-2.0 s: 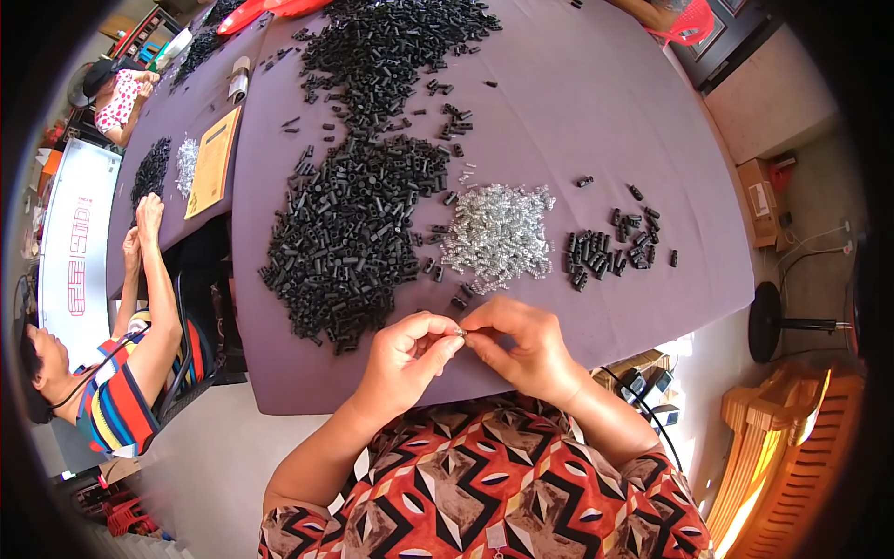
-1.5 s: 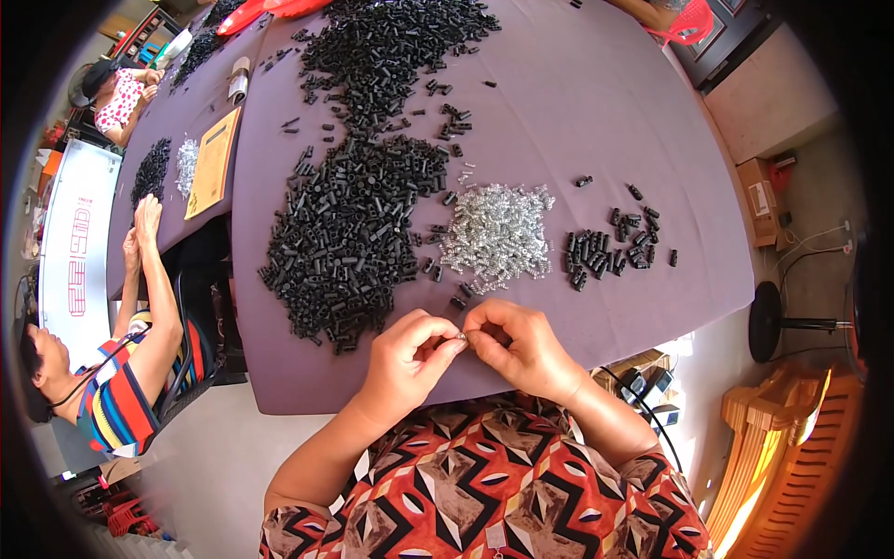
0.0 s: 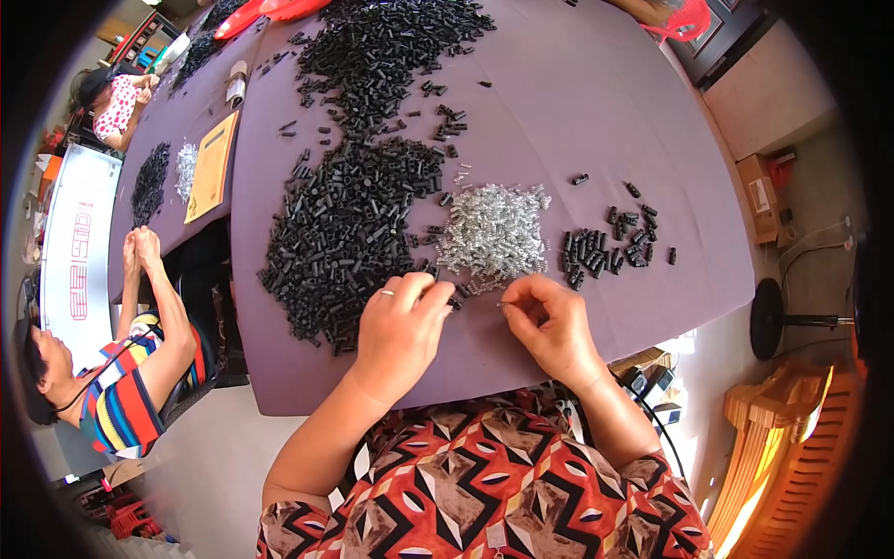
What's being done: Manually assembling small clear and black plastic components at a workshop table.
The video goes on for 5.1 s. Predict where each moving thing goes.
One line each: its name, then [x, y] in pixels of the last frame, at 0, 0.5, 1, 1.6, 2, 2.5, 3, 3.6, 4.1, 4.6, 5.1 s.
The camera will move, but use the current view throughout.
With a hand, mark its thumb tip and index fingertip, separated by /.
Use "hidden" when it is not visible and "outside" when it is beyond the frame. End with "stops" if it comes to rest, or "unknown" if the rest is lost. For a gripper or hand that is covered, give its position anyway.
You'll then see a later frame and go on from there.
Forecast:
small black plastic tube: [454, 303] [454, 320] [453, 343] [452, 391] [409, 355] [437, 350] [447, 358] [445, 346] [453, 346] [458, 350] [462, 358]
small black plastic plug: hidden hidden [413, 316] [413, 316] [430, 324] [454, 334] [455, 352] [454, 342] [458, 344] hidden hidden
tiny clear component: [500, 305] [481, 323] [458, 341] hidden hidden hidden hidden hidden hidden hidden hidden
left hand: [444, 311]/[448, 293] [458, 336]/[461, 318] [437, 337]/[445, 334] [445, 395]/[450, 388] [409, 362]/[411, 353] [437, 360]/[439, 348] [447, 366]/[447, 354] [449, 359]/[447, 347] [456, 356]/[455, 349] [444, 352]/[451, 349] [457, 363]/[475, 361]
right hand: [507, 310]/[510, 301] [488, 330]/[489, 320] [467, 350]/[464, 338] [460, 391]/[456, 382] [430, 327]/[419, 320] [454, 349]/[449, 336] [461, 356]/[452, 350] [459, 352]/[453, 343] [465, 351]/[456, 340] [447, 367]/[438, 321] [458, 379]/[444, 336]

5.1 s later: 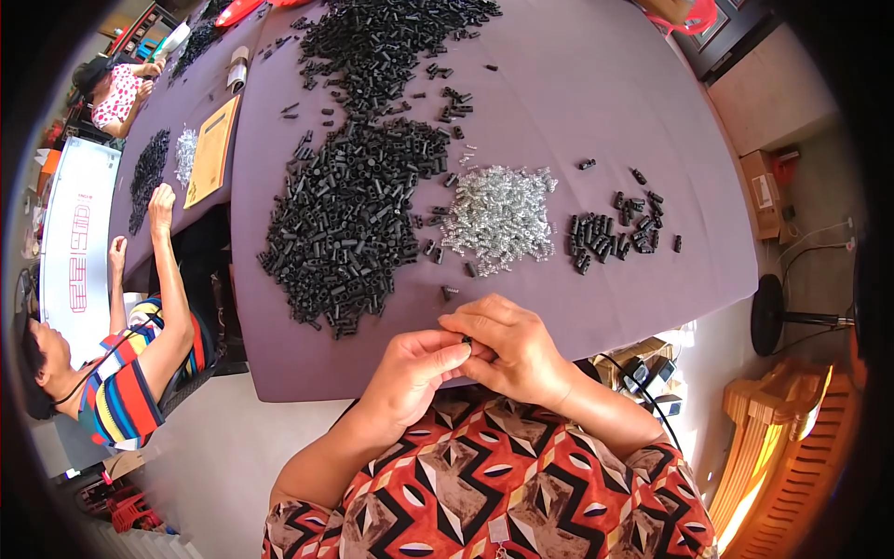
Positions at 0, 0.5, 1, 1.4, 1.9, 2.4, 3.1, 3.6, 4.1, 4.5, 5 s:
small black plastic tube: [467, 341] [559, 271] hidden hidden hidden hidden hidden hidden hidden hidden hidden
small black plastic tube: [447, 293] [442, 291] [439, 305] [434, 324] [414, 326] [427, 318] [436, 319] [437, 317] [446, 323] [453, 348] [413, 336]
small black plastic plug: hidden hidden hidden hidden hidden [424, 288] [424, 288] [424, 288] [424, 288] [424, 288] [433, 307]
left hand: [461, 346]/[480, 345] [435, 300]/[435, 281] [434, 311]/[429, 304] [434, 332]/[435, 317] [408, 314]/[408, 288] [413, 325]/[422, 312] [441, 326]/[440, 321] [439, 322]/[433, 326] [446, 326]/[443, 332] [441, 348]/[456, 348] [402, 337]/[421, 340]
right hand: [462, 363]/[449, 319] [549, 277]/[555, 228] [496, 284]/[491, 272] [505, 302]/[494, 280] [493, 303]/[493, 293] [476, 326]/[471, 320] [476, 333]/[473, 324] [463, 337]/[466, 329] [459, 345]/[457, 321] [460, 353]/[443, 337] [434, 304]/[429, 292]

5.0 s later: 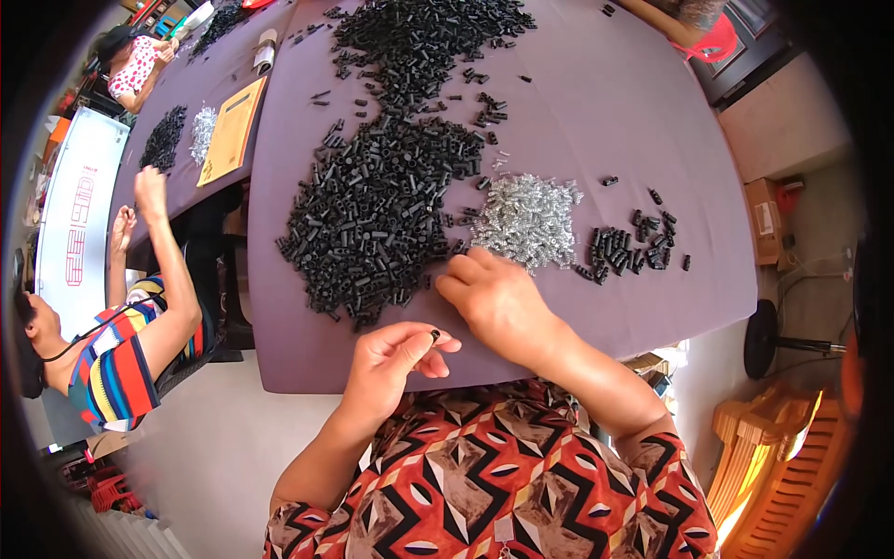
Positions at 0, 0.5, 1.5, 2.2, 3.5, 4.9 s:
small black plastic tube: [434, 334] [460, 330] [480, 321] [491, 335] [496, 361] hidden
small black plastic plug: [460, 305] [471, 327] [488, 321] hidden hidden hidden
left hand: [424, 334]/[442, 338] [449, 326]/[467, 340] [477, 326]/[478, 337] [477, 335]/[501, 341] [478, 357]/[505, 362] [441, 294]/[446, 272]
right hand: [458, 304]/[454, 291] [480, 325]/[470, 316] [487, 333]/[481, 310] [482, 351]/[479, 310] [481, 373]/[474, 323] [490, 289]/[483, 269]

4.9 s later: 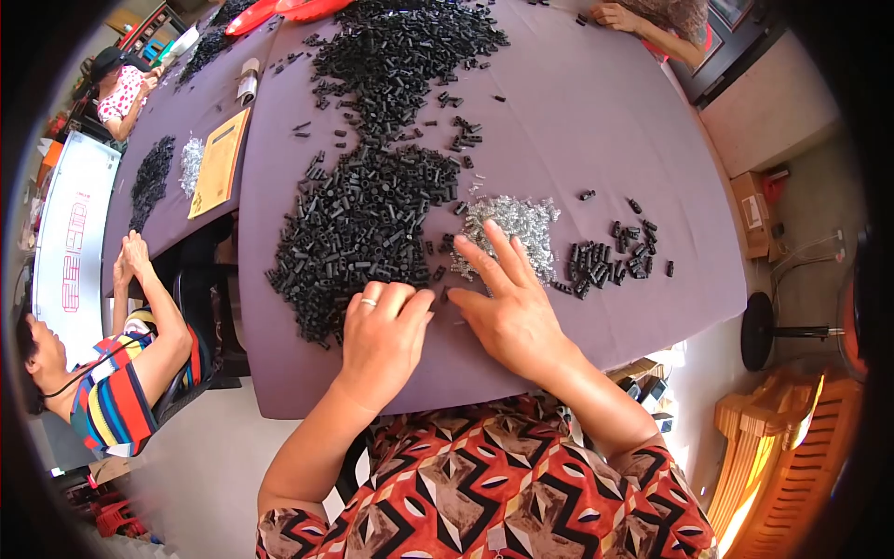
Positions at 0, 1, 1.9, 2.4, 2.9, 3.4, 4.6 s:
small black plastic tube: hidden [456, 347] [428, 350] [451, 353] [450, 352] [467, 350] hidden
small black plastic plug: hidden hidden [438, 333] [463, 346] [457, 349] hidden hidden
left hand: [426, 318]/[428, 296] [455, 355]/[452, 342] [414, 352]/[429, 346] [439, 352]/[453, 350] [451, 359]/[443, 345] [455, 353]/[463, 346] [414, 303]/[413, 296]
right hand: [473, 310]/[464, 291] [477, 348]/[470, 338] [444, 346]/[435, 323] [469, 355]/[458, 344] [459, 354]/[454, 348] [457, 367]/[446, 319] [576, 278]/[586, 237]

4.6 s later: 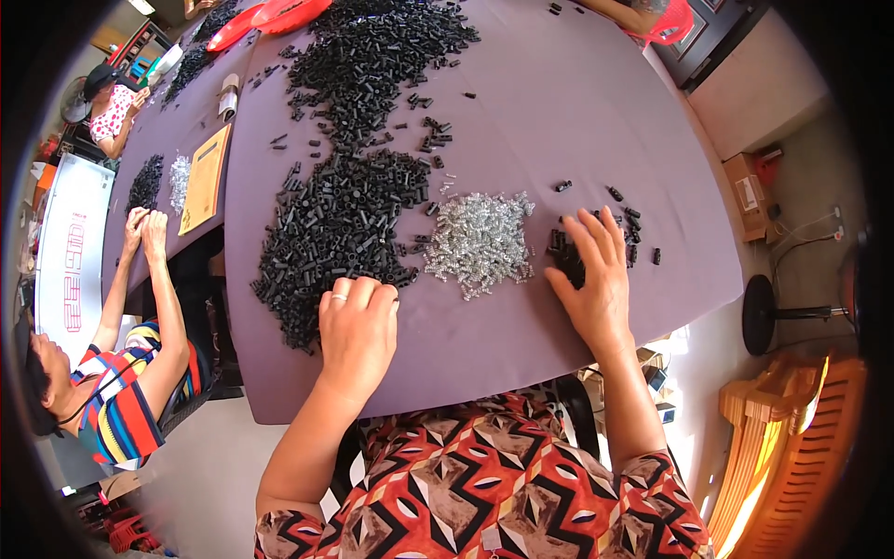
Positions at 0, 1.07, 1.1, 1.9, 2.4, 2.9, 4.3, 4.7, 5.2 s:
small black plastic tube: [395, 300] [434, 345] [433, 345] [426, 349] [429, 350] [427, 346] [401, 351] [393, 359] [387, 362]
left hand: [393, 305]/[391, 298] [430, 354]/[431, 341] [430, 354]/[432, 340] [427, 356]/[423, 348] [428, 357]/[425, 349] [427, 355]/[424, 344] [400, 359]/[398, 349] [396, 370]/[396, 355] [390, 371]/[390, 360]
right hand: [557, 271]/[564, 228] [498, 331]/[485, 307] [500, 334]/[485, 310] [477, 345]/[455, 315] [487, 342]/[472, 315] [458, 337]/[454, 315] [419, 288]/[419, 285] [388, 323]/[375, 307] [411, 320]/[402, 313]

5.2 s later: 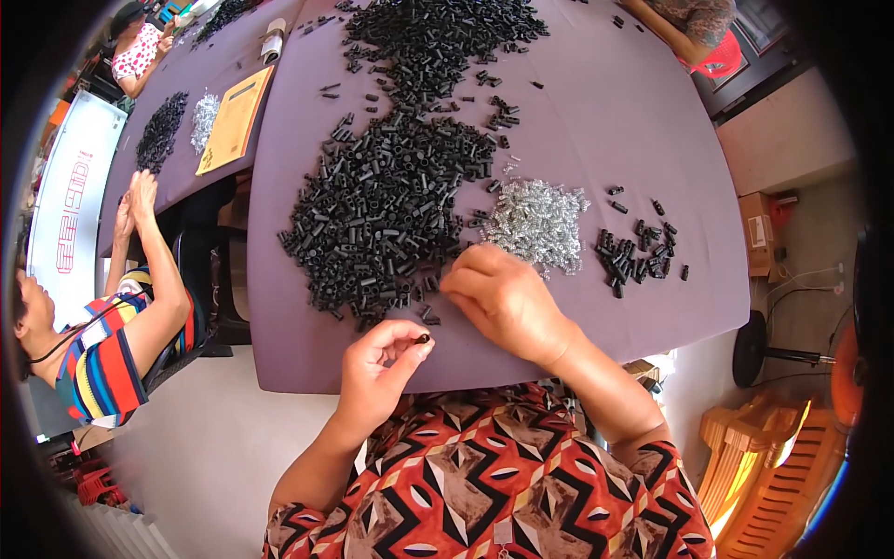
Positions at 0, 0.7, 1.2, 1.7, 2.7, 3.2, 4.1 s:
small black plastic tube: [422, 338] [417, 338] [461, 347] [475, 341] [499, 359] [496, 376] [590, 275]
small black plastic plug: [432, 320] [428, 325] [474, 342] [478, 340] hidden hidden hidden
left hand: [424, 348]/[424, 336] [418, 348]/[417, 337] [457, 356]/[458, 340] [468, 348]/[471, 339] [481, 357]/[506, 361] [487, 368]/[508, 371] [458, 310]/[458, 300]
right hand: [458, 298]/[451, 288] [446, 336]/[447, 327] [483, 351]/[476, 345] [483, 343]/[481, 337] [480, 378]/[476, 330] [476, 389]/[477, 346] [506, 314]/[506, 297]

